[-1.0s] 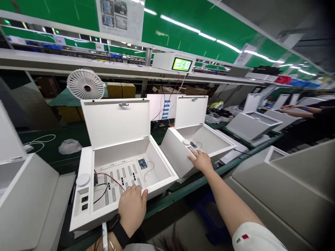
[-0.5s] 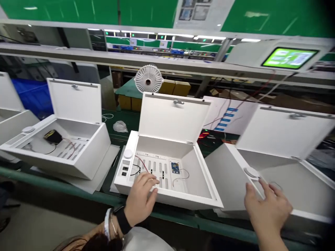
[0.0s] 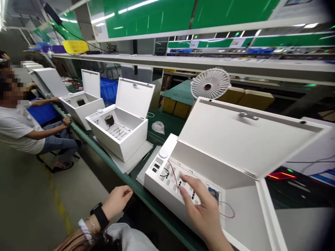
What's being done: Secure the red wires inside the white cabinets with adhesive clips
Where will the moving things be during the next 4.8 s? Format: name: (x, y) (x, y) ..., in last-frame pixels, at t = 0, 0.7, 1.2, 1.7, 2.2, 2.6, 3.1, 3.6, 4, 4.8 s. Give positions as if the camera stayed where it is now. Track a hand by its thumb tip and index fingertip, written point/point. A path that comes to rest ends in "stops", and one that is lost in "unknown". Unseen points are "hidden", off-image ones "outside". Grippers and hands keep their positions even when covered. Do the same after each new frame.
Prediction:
white tape roll with yellow core: (85, 231) (85, 231) (90, 155) (92, 149) (90, 123) (104, 121) (106, 123) (106, 124) (107, 125) (108, 126)
thin red and white wire: (118, 132) (118, 132) (118, 132) (118, 132) (118, 132) (123, 135) (121, 133) (115, 124) (117, 131) (114, 124)
left hand: (132, 191)/(133, 197) (114, 139)/(116, 142) (106, 140)/(107, 142) unknown
right hand: (182, 189)/(180, 176) (74, 159)/(80, 158) (85, 146)/(86, 146) (91, 138)/(93, 138) (113, 117)/(113, 119) (126, 130)/(127, 131) (123, 128)/(124, 128) (118, 120)/(120, 122) (125, 127)/(127, 128) (121, 120)/(122, 122)

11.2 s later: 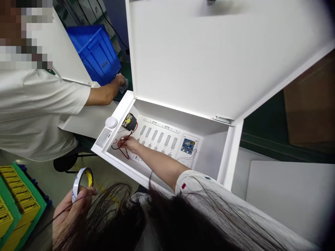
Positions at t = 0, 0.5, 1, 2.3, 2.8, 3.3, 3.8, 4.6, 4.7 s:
white tape roll with yellow core: hidden hidden (88, 163) (190, 214) (169, 200) (149, 170) (114, 140) (112, 134) (111, 134)
thin red and white wire: (126, 139) (132, 141) (144, 144) (144, 144) (144, 144) (144, 144) (144, 144) (143, 135) (143, 134)

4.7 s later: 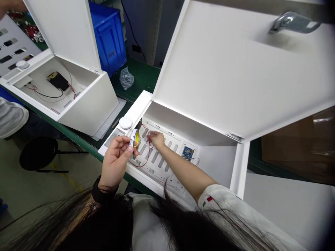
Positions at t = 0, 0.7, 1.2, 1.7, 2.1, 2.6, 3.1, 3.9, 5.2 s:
white tape roll with yellow core: (135, 139) (135, 138) (136, 138) (136, 138) (136, 138) (136, 138) (137, 139) (136, 140) (151, 155)
thin red and white wire: (148, 138) (146, 139) (146, 139) (147, 139) (146, 139) (146, 138) (148, 138) (152, 145) hidden
left hand: (132, 147)/(129, 141) (132, 147)/(130, 141) (133, 148)/(131, 140) (133, 148)/(131, 141) (133, 148)/(131, 140) (134, 148)/(132, 140) (134, 148)/(132, 140) (137, 151)/(133, 138) (158, 157)/(158, 155)
right hand: (150, 138)/(149, 133) (144, 141)/(145, 139) (145, 141)/(145, 139) (144, 140)/(145, 139) (145, 141)/(144, 140) (144, 141)/(146, 137) (147, 137)/(149, 136) (155, 129)/(156, 129) (165, 156)/(167, 156)

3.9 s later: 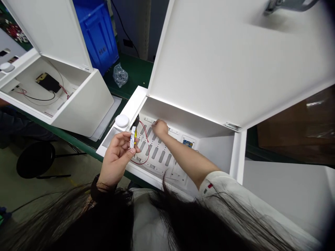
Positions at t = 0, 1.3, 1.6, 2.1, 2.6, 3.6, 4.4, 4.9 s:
white tape roll with yellow core: (134, 137) (150, 151) (151, 152) (145, 141) (137, 137) stops
left hand: (135, 148)/(131, 135) (158, 153)/(157, 151) (157, 150)/(157, 151) (146, 137)/(145, 136) (139, 142)/(136, 135) stops
right hand: (153, 125)/(155, 125) (164, 151)/(166, 151) (163, 149)/(158, 147) (159, 142)/(159, 146) (156, 140)/(158, 133) (157, 145)/(156, 145) (156, 142)/(160, 142) (156, 140)/(160, 141)

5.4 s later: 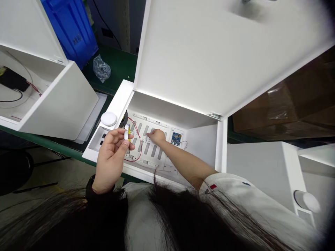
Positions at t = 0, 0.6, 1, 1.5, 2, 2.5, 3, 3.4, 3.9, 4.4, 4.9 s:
white tape roll with yellow core: (127, 134) (130, 137) (146, 142) (150, 142) (149, 141) (134, 133) (126, 138) (128, 137) (128, 135) stops
thin red and white wire: (148, 138) (150, 142) (150, 142) (150, 142) (150, 142) (150, 142) (156, 142) (158, 142) stops
left hand: (129, 138)/(127, 131) (135, 144)/(130, 129) (149, 150)/(152, 132) (158, 147)/(152, 126) (154, 143)/(153, 143) (135, 128)/(132, 127) (130, 138)/(124, 127) (131, 137)/(127, 127) stops
right hand: (148, 134)/(151, 136) (148, 134)/(153, 131) (153, 147)/(147, 146) (160, 146)/(162, 148) (160, 140)/(158, 144) (162, 136)/(157, 137) (161, 139)/(159, 137) (159, 142)/(160, 141) (161, 145)/(161, 141) (162, 144)/(161, 140) (160, 143)/(164, 139)

